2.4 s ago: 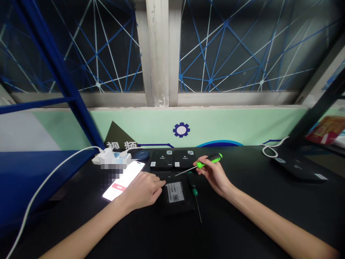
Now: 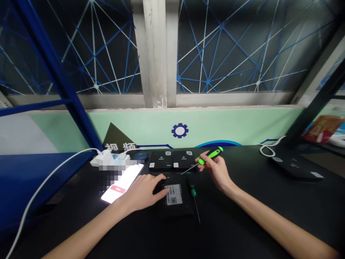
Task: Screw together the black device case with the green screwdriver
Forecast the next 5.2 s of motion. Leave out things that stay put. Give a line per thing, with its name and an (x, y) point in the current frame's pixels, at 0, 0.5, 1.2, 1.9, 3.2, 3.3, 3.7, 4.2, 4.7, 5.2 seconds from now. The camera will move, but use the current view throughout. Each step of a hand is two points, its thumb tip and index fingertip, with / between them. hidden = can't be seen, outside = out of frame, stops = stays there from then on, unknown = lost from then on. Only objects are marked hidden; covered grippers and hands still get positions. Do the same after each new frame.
bright green and black screwdriver: (205, 159) (197, 166) (207, 160) (208, 163) (207, 165) (208, 165) (210, 165) (209, 163) (209, 163) (205, 163)
black device case with white label: (175, 198) (175, 204) (172, 194) (172, 194) (171, 192) (171, 193) (172, 193) (171, 192) (170, 192) (167, 194)
left hand: (168, 188)/(165, 179) (169, 194)/(166, 185) (162, 184)/(151, 193) (165, 184)/(157, 185) (167, 181)/(151, 188) (168, 183)/(151, 188) (169, 189)/(151, 187) (167, 184)/(165, 176) (168, 188)/(156, 187) (165, 183)/(166, 177)
right hand: (201, 155)/(202, 157) (193, 163)/(193, 165) (205, 155)/(207, 157) (202, 158)/(204, 160) (202, 156)/(205, 165) (202, 156)/(205, 165) (203, 155)/(205, 162) (202, 156)/(204, 163) (202, 155)/(204, 163) (199, 157)/(199, 164)

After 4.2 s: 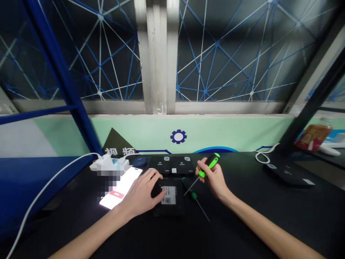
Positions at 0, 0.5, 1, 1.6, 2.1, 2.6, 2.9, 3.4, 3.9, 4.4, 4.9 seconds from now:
bright green and black screwdriver: (205, 169) (205, 169) (202, 169) (201, 169) (187, 161) (181, 161) (180, 161) (183, 165) (181, 164) stops
left hand: (165, 190)/(163, 182) (166, 193)/(154, 192) (163, 188)/(164, 183) (166, 188)/(172, 183) (164, 186)/(170, 179) stops
right hand: (199, 162)/(201, 170) (199, 162)/(201, 169) (196, 163)/(197, 170) (195, 163)/(196, 169) (178, 160)/(184, 165) (177, 173)/(175, 174) (176, 176)/(174, 177) (179, 176)/(175, 175) (179, 176)/(175, 178) (179, 174)/(176, 174) (176, 176)/(177, 177)

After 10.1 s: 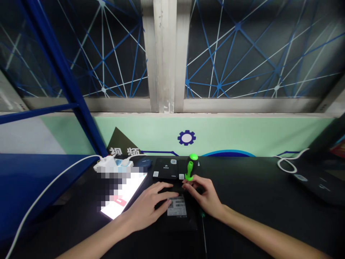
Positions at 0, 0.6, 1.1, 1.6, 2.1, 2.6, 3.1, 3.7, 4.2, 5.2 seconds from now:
bright green and black screwdriver: (190, 173) (190, 171) (189, 170) (201, 168) (200, 165) (199, 166) (191, 169) (194, 170) (192, 171) (191, 167)
left hand: (169, 201)/(180, 194) (168, 201)/(178, 194) (168, 200)/(179, 195) (167, 198)/(177, 196) (168, 204)/(178, 194) (167, 196)/(173, 191) (169, 196)/(177, 190) (169, 196)/(174, 188) stops
right hand: (186, 186)/(183, 186) (185, 186)/(182, 184) (185, 185)/(183, 187) (192, 182)/(188, 182) (193, 182)/(189, 182) (192, 182)/(189, 182) (188, 184)/(186, 186) (189, 184)/(185, 183) (188, 185)/(182, 183) (188, 183)/(184, 186)

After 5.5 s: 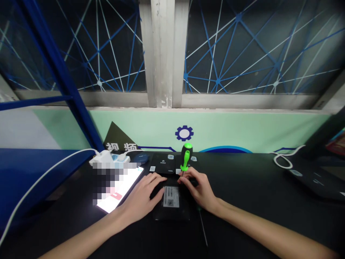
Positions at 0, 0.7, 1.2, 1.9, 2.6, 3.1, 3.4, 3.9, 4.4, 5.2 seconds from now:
bright green and black screwdriver: (185, 162) (185, 163) (187, 163) (189, 164) (187, 161) (188, 161) (195, 159) (197, 156) (197, 158) (191, 167)
left hand: (164, 188)/(170, 181) (165, 188)/(170, 180) (165, 188)/(169, 180) (165, 189)/(169, 181) (165, 189)/(170, 181) (165, 189)/(171, 180) (165, 189)/(175, 183) (162, 187)/(163, 185) (158, 192)/(161, 189) (161, 190)/(166, 182)

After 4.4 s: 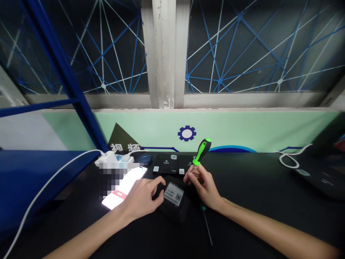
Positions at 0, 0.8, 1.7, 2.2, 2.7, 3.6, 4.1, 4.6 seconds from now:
bright green and black screwdriver: (199, 158) (193, 167) (192, 167) (191, 164) stops
left hand: (162, 192)/(165, 189) (164, 190)/(169, 182) (165, 189)/(170, 179) (166, 189)/(169, 179) (165, 189)/(170, 179) (164, 186)/(170, 179) stops
right hand: (190, 173)/(189, 176) (187, 183)/(186, 185) (188, 181)/(183, 182) (187, 180)/(182, 179) (187, 179)/(183, 178) (188, 180)/(184, 183) stops

